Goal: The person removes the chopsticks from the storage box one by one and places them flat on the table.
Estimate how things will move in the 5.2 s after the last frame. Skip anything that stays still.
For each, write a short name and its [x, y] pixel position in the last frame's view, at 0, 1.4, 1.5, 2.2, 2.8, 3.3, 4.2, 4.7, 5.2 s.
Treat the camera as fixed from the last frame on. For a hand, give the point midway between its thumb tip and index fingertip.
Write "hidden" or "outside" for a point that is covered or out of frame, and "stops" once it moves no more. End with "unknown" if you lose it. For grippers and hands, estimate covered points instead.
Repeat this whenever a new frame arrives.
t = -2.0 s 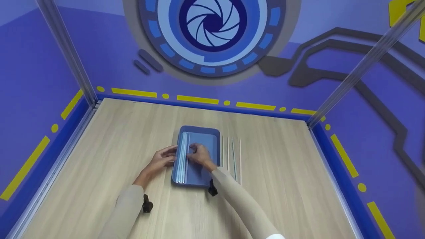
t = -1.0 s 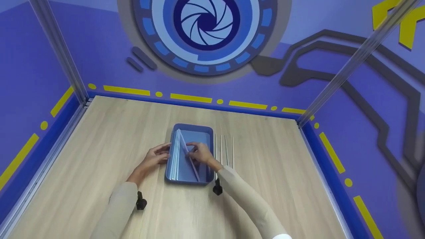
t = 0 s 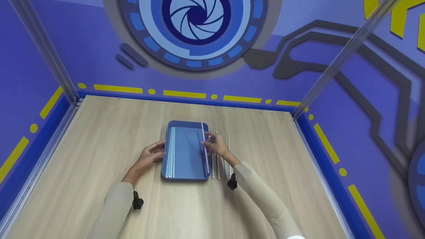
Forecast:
lilac chopstick: [205, 145] [233, 153] stops
right hand: [205, 140] [235, 145] [236, 146] [237, 150] [238, 148] [226, 139] [193, 142] [179, 149] [179, 149]

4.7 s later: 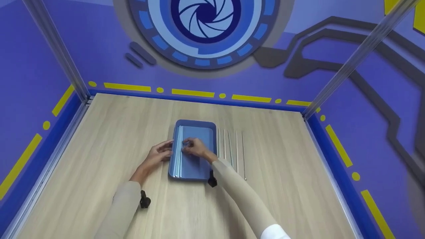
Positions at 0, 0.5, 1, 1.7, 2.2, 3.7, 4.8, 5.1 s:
light blue chopstick: [181, 152] [183, 152] [194, 149] [196, 146] [199, 145] [220, 144] [245, 152] [249, 153]
right hand: [186, 148] [186, 148] [195, 148] [197, 145] [199, 143] [220, 141] [247, 145] [250, 148]

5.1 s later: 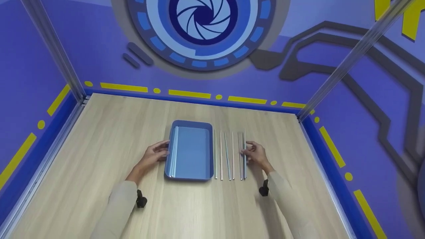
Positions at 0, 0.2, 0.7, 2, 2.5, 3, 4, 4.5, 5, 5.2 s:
pale green chopstick: hidden hidden hidden hidden hidden [177, 152] [176, 151] [189, 152] [192, 152] [194, 150]
right hand: [246, 149] [248, 150] [247, 151] [246, 146] [224, 139] [201, 139] [181, 146] [189, 147] [191, 147] [194, 145]

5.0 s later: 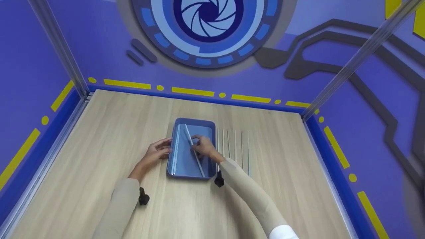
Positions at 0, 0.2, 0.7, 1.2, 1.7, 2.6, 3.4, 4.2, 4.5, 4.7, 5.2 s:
pale green chopstick: [195, 150] [197, 148] [200, 146] [206, 146] [221, 146] [251, 152] [255, 156] stops
right hand: [194, 146] [196, 143] [200, 141] [206, 140] [222, 139] [252, 147] [255, 150] [255, 150] [260, 150] [262, 148] [246, 143]

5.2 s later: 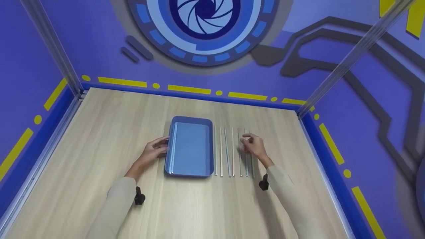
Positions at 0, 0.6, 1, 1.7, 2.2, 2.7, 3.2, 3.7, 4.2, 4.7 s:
light blue chopstick: hidden hidden [173, 149] [175, 148] [184, 147] [190, 146] [194, 143] [198, 143] [210, 142] [225, 140]
right hand: [243, 140] [209, 135] [184, 141] [178, 143] [185, 146] [191, 147] [195, 143] [199, 142] [210, 138] [226, 137]

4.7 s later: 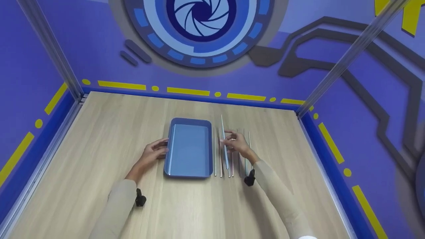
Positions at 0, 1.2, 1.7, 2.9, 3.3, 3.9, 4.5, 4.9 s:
light blue chopstick: [224, 141] [249, 149] [256, 151] stops
right hand: [225, 138] [250, 144] [257, 148] [260, 151] [259, 149] [236, 138] [201, 134] [183, 142]

